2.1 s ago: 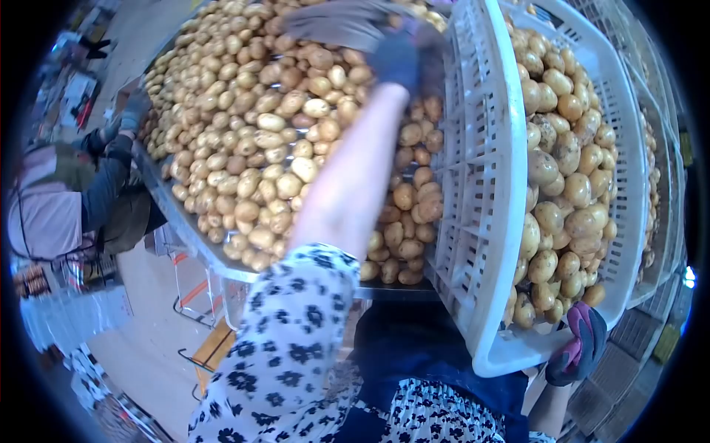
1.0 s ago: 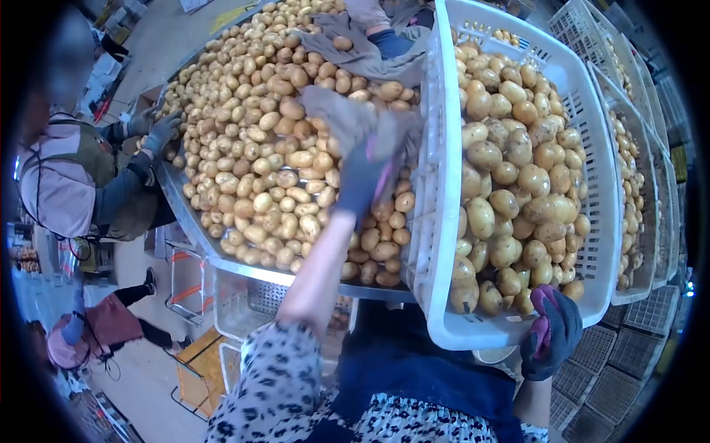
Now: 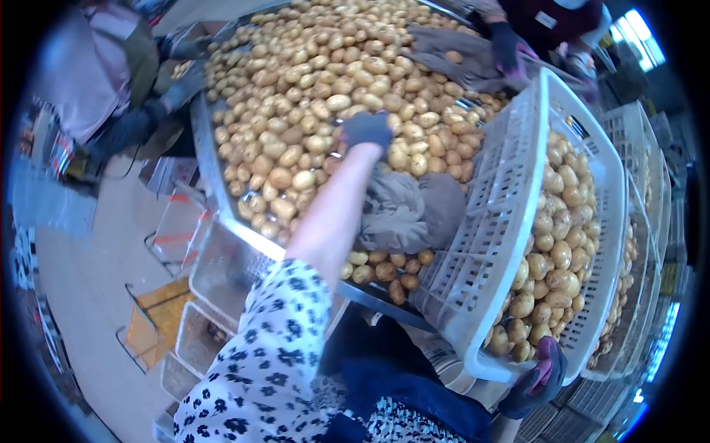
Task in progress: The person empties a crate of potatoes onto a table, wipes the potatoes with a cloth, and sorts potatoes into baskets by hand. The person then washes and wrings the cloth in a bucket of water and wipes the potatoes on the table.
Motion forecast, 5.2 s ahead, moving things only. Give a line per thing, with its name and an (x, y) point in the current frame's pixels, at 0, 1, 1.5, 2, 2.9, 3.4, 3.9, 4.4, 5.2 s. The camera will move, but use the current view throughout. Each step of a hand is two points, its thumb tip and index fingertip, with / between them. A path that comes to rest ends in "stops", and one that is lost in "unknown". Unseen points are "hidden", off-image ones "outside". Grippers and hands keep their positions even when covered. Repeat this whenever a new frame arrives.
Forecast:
white plastic crate: (527, 233) (561, 282) (569, 287) (548, 235) (573, 267) (561, 263) (556, 253) (559, 234) (578, 272)
grey wiping cloth: (408, 210) (408, 210) (411, 203) (290, 171) (436, 176) (428, 184) stops
left hand: (386, 129)/(377, 115) (351, 273)/(337, 249) (395, 204)/(380, 181) (248, 158)/(212, 155) (475, 207)/(481, 176) (446, 336)/(441, 287) (436, 303)/(425, 265) (443, 288)/(439, 256) (503, 303)/(489, 279)
right hand: (542, 365)/(549, 343) (532, 362)/(542, 352) (521, 367)/(535, 360) (525, 364)/(534, 347) (515, 379)/(539, 356) (536, 378)/(559, 365) (540, 380)/(562, 367) (546, 358)/(576, 338) (554, 356)/(581, 340)

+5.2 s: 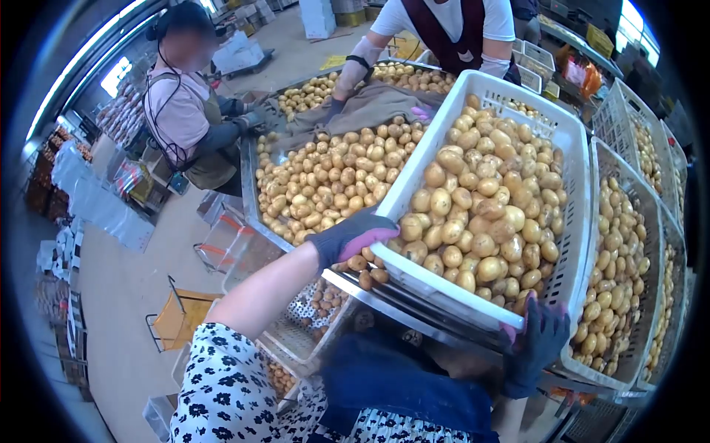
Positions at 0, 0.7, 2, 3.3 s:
white plastic crate: (486, 205) (487, 184) (416, 146) (565, 147)
left hand: (398, 232)/(400, 226) (383, 245)/(395, 249) (328, 193)/(346, 180) (474, 262)/(478, 258)
right hand: (507, 322)/(537, 295) (498, 319)/(538, 291) (560, 225)/(583, 197) (609, 105)/(620, 106)

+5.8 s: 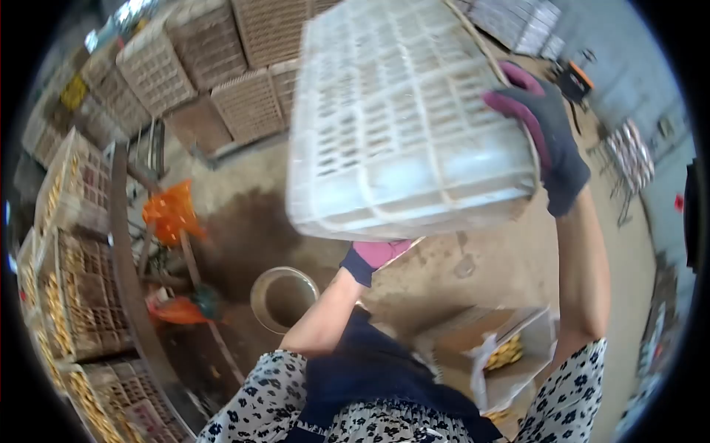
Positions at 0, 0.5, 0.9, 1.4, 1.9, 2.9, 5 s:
white plastic crate: (408, 122) (355, 148) (349, 170) (366, 223) (366, 223) hidden hidden
left hand: (401, 217)/(407, 205) (361, 224)/(380, 211) (350, 275)/(356, 275) (358, 429)/(364, 428) outside outside outside
right hand: (493, 92)/(485, 72) (406, 153)/(405, 126) (363, 210)/(360, 183) (370, 248)/(369, 238) (293, 322)/(287, 316) outside outside

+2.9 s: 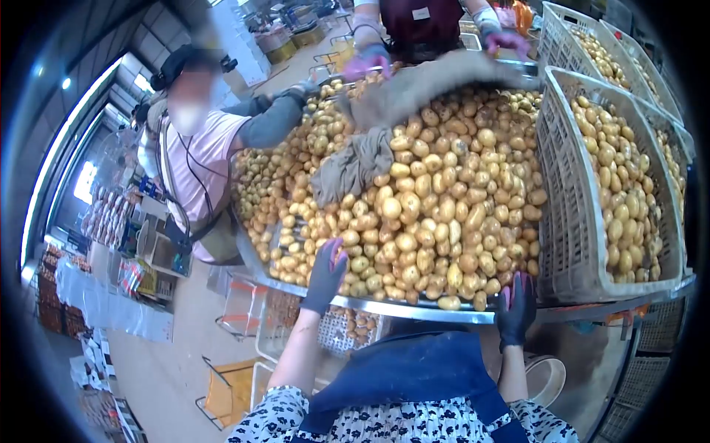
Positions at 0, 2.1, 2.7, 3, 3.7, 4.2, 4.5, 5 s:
grey wiping cloth: (353, 166) (401, 231) (404, 244) (409, 240) (399, 239) (404, 227) (405, 225) (400, 232)
yellow potato: hidden hidden hidden hidden hidden (357, 143) (359, 142) (342, 150)
left hand: (343, 254)/(339, 241) (284, 272)/(281, 258) (376, 266)/(356, 244) (346, 255)/(335, 240) (331, 215)/(330, 212) (344, 154)/(339, 141) (367, 140)/(364, 138) (345, 147)/(345, 145)
right hand: (507, 290)/(518, 273) (537, 295)/(544, 275) (483, 259)/(500, 229) (489, 259)/(502, 234) (494, 182)/(498, 168) (496, 161)/(502, 150) (494, 164)/(500, 155) (496, 165)/(499, 155)

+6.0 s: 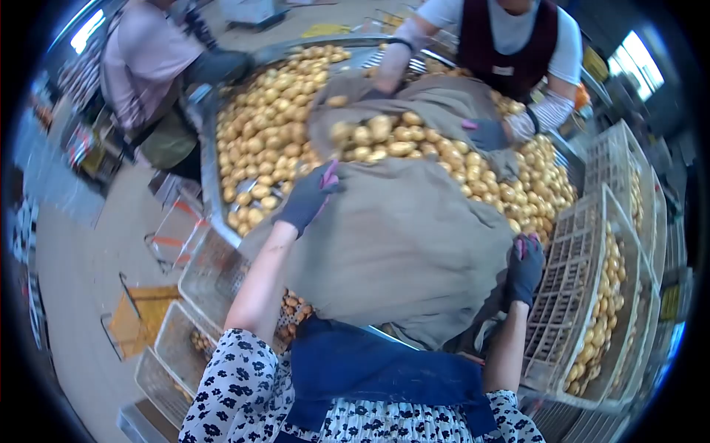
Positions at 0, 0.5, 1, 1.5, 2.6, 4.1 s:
grey wiping cloth: (399, 246) (406, 247) (409, 251) (392, 252) (429, 256) (409, 201)
left hand: (332, 185)/(332, 170) (391, 134)/(386, 133) (362, 157)/(363, 140) (156, 290)/(155, 286) (430, 168)/(438, 157) (400, 107)/(388, 83)
right hand: (519, 244)/(523, 237) (513, 247)/(518, 239) (513, 243)/(518, 238) (511, 246)/(518, 238) (512, 245)/(519, 239) (534, 192)/(541, 179)

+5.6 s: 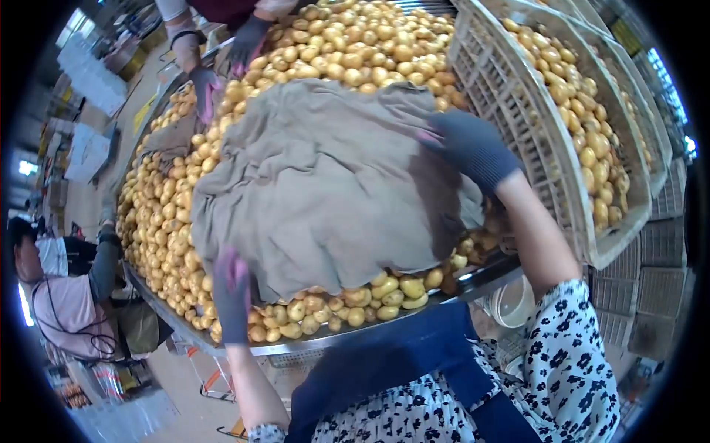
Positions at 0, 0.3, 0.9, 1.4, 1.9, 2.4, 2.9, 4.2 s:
grey wiping cloth: (327, 186) (339, 194) (332, 261) (331, 224) (317, 212) (299, 180) (289, 172) (341, 180)
left hand: (244, 268)/(233, 251) (260, 274)/(247, 260) (247, 333)/(228, 310) (330, 278)/(304, 263) (326, 274)/(304, 254) (332, 265)/(304, 244) (271, 269)/(256, 252) (365, 125)/(363, 132)
right hand: (425, 135)/(439, 134) (462, 179)/(459, 171) (457, 268)/(455, 223) (370, 255)/(368, 225) (364, 246)/(355, 215) (358, 244)/(351, 215) (371, 152)/(365, 132) (459, 295)/(445, 251)

